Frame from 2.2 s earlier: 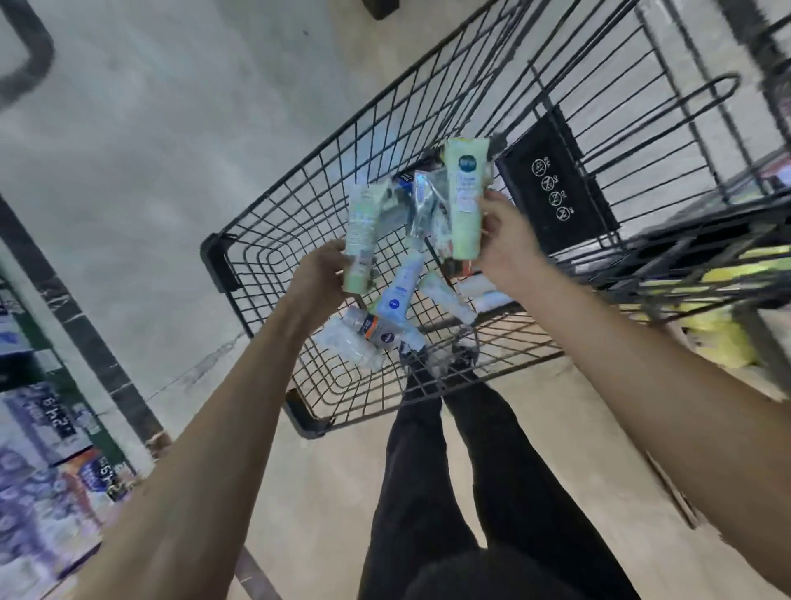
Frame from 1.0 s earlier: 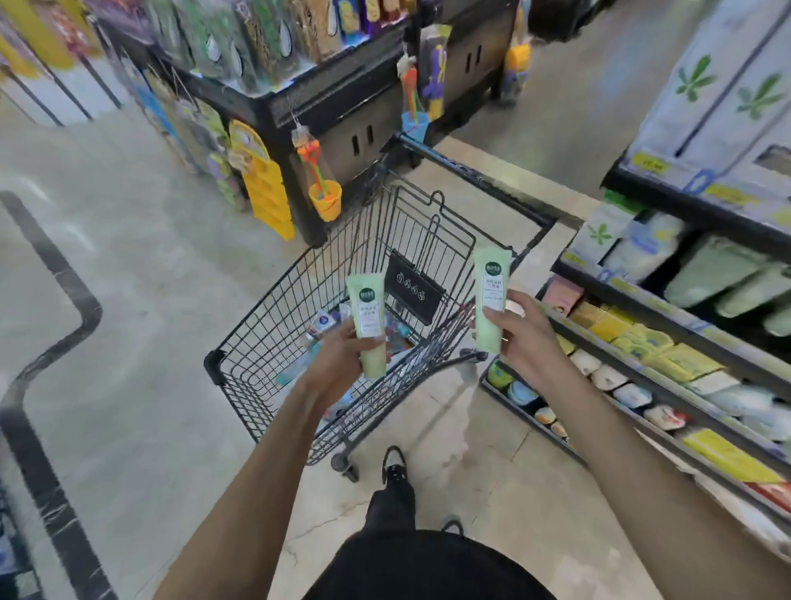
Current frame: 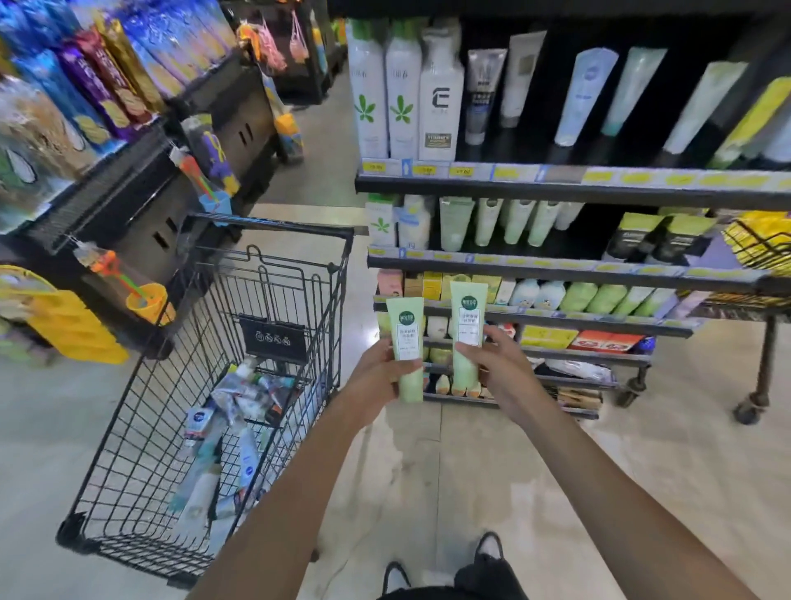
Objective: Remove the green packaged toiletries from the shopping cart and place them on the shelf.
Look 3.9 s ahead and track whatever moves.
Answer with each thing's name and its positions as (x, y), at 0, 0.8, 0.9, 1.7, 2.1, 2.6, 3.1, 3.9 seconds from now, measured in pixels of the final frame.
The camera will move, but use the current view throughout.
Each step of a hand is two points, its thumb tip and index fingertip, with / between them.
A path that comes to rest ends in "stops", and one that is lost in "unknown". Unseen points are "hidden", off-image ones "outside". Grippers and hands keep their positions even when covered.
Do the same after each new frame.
light green tube: (408, 346) (561, 253) (552, 244) (533, 211) (539, 209) (540, 211) stops
light green tube: (467, 333) (604, 265) (597, 259) (571, 224) (576, 217) (567, 215) (565, 221) (561, 223)
left hand: (420, 369)/(418, 344) (537, 287)/(526, 270) (531, 277)/(521, 263) (526, 232)/(516, 221) (530, 240)/(520, 221) (531, 245)/(520, 225) (521, 252)/(517, 235) (517, 252)/(510, 237)
right hand: (458, 348)/(463, 332) (568, 288)/(572, 279) (563, 282)/(569, 274) (548, 245)/(557, 237) (555, 234)/(567, 225) (547, 231)/(560, 225) (548, 251)/(556, 231) (547, 254)/(557, 236)

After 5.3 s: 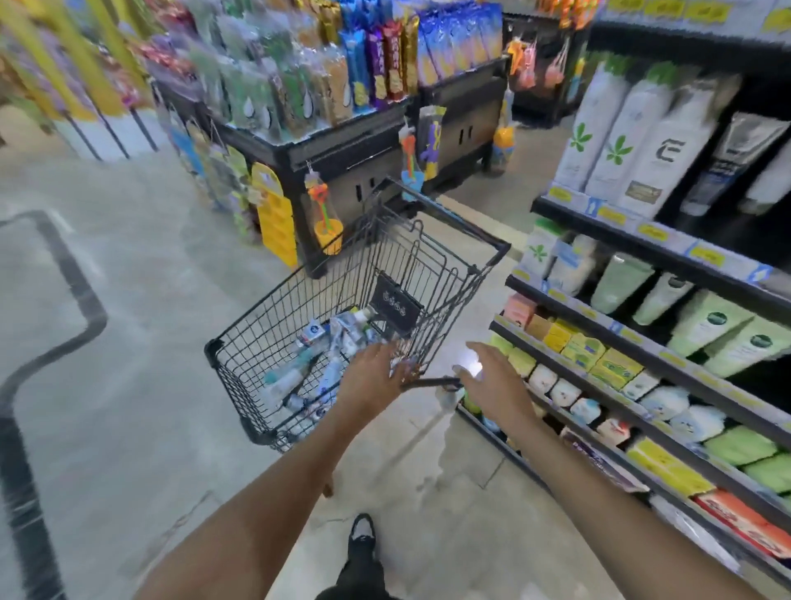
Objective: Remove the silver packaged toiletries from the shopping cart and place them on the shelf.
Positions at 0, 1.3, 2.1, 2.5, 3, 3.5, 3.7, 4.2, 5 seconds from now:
silver Nivea Men tube: hidden (338, 300) (346, 315) (334, 277) (345, 267) (469, 335) (559, 409) outside outside
silver Nivea Men tube: hidden (364, 320) (370, 328) (367, 293) (394, 277) (522, 379) (618, 474) outside outside
left hand: (405, 358)/(393, 345) (347, 315)/(338, 313) (356, 321)/(347, 319) (338, 285)/(340, 283) (342, 283)/(352, 274) (468, 362)/(484, 335) (556, 444)/(572, 407) outside outside
right hand: (455, 364)/(466, 344) (366, 326)/(376, 327) (368, 336)/(375, 332) (365, 297)/(371, 292) (392, 271)/(400, 275) (533, 364)/(532, 361) (624, 453)/(621, 451) outside outside

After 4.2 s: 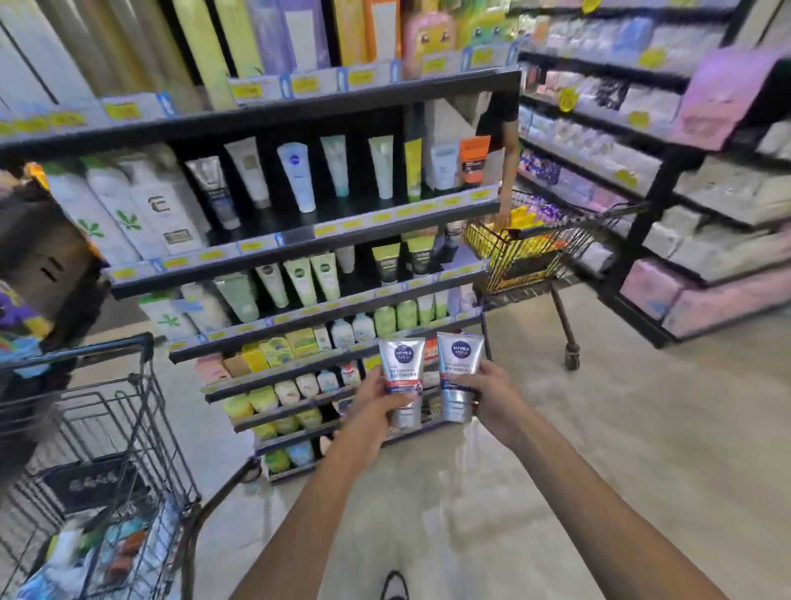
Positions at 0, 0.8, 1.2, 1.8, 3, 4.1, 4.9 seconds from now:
silver Nivea Men tube: (403, 380) (461, 272) (469, 252) (462, 248) (466, 238) hidden hidden
silver Nivea Men tube: (459, 375) (506, 270) (510, 248) (517, 246) (510, 226) (473, 238) (475, 237)
left hand: (415, 404)/(407, 370) (475, 282)/(463, 271) (479, 260)/(466, 255) (472, 252)/(460, 248) (469, 262)/(452, 257) (450, 275)/(449, 275) (447, 290)/(431, 281)
right hand: (441, 383)/(445, 368) (498, 279)/(499, 271) (503, 257)/(501, 251) (513, 257)/(507, 249) (503, 236)/(501, 224) (473, 250)/(470, 238) (479, 271)/(479, 262)

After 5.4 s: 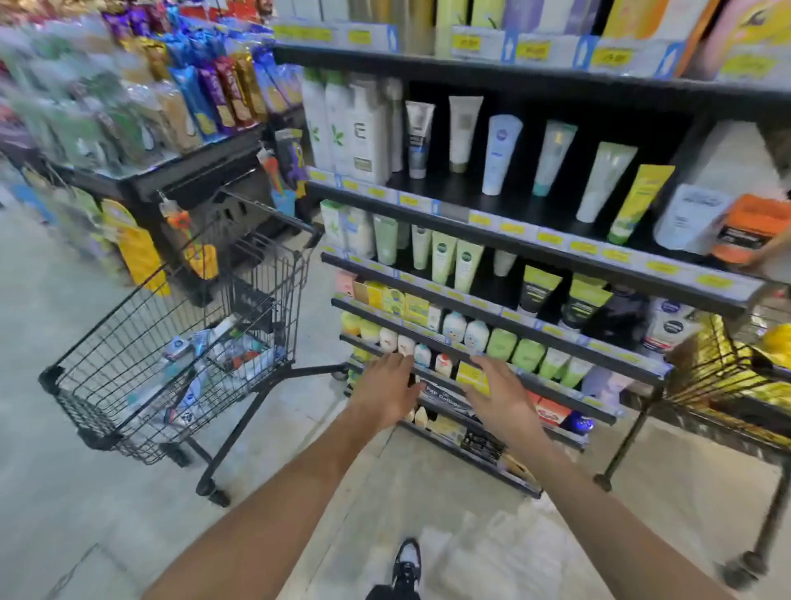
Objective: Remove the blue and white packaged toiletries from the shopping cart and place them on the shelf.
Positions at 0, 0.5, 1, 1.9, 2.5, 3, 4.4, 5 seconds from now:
light blue Nivea tube: (189, 396) (189, 396) (189, 396) (189, 396) (202, 383) (179, 360) (213, 290) (243, 267)
plain white tube: hidden hidden hidden (227, 352) (240, 365) (224, 337) (246, 285) (279, 286)
left hand: (421, 380)/(410, 360) (223, 375)/(214, 361) (145, 356)/(137, 354) (186, 380)/(181, 379) (197, 390)/(187, 385) (173, 352)/(168, 349) (212, 260)/(225, 269) (244, 240)/(260, 240)
right hand: (466, 384)/(474, 358) (265, 371)/(270, 350) (173, 333)/(182, 321) (235, 346)/(237, 344) (248, 362)/(252, 358) (229, 335)/(233, 334) (285, 254)/(266, 271) (304, 253)/(295, 261)

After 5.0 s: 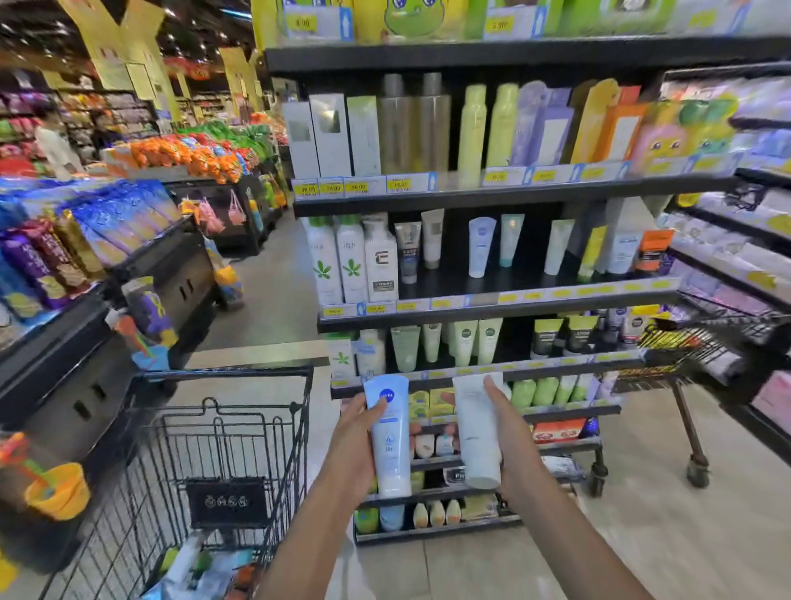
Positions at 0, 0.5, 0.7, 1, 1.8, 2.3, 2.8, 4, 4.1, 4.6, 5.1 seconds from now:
light blue Nivea tube: (391, 434) (425, 416) (452, 411) (508, 395) (527, 388) (497, 379) (484, 384) (478, 376) (481, 372) (493, 313) (496, 237)
plain white tube: (478, 428) (510, 409) (537, 407) (580, 393) (575, 370) (536, 339) (515, 335) (501, 341) (502, 340) (514, 329) (514, 329)
left hand: (392, 403)/(392, 396) (430, 411)/(429, 382) (457, 402)/(449, 378) (510, 386)/(501, 372) (529, 383)/(517, 372) (500, 376)/(488, 366) (481, 381)/(473, 373) (474, 376)/(463, 367) (475, 373)/(465, 363) (486, 316)/(479, 301) (493, 239)/(483, 229)
right hand: (480, 383)/(455, 398) (503, 384)/(496, 380) (529, 384)/(521, 376) (569, 390)/(561, 371) (569, 369)/(567, 353) (530, 342)/(536, 327) (509, 336)/(511, 325) (507, 331)/(505, 331) (507, 336)/(508, 329) (531, 332)/(524, 326) (517, 297)/(519, 289)

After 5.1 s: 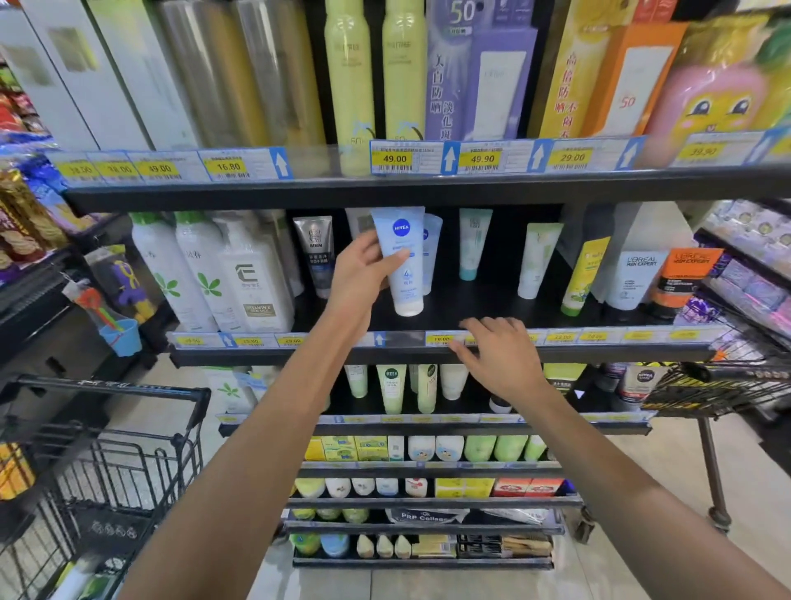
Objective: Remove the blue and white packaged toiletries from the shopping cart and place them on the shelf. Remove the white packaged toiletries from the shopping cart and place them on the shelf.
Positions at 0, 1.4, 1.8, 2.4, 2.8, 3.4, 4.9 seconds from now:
light blue Nivea tube: (403, 259) (421, 270) (425, 271) hidden hidden hidden hidden
white tube with olive cap: (69, 585) (69, 585) (69, 585) (69, 585) (69, 585) (69, 585) outside
left hand: (406, 259)/(398, 239) (421, 304)/(410, 278) (350, 324)/(336, 304) outside outside outside outside
right hand: (454, 340)/(465, 325) (461, 342)/(469, 334) (417, 354)/(419, 327) outside outside outside (9, 591)/outside

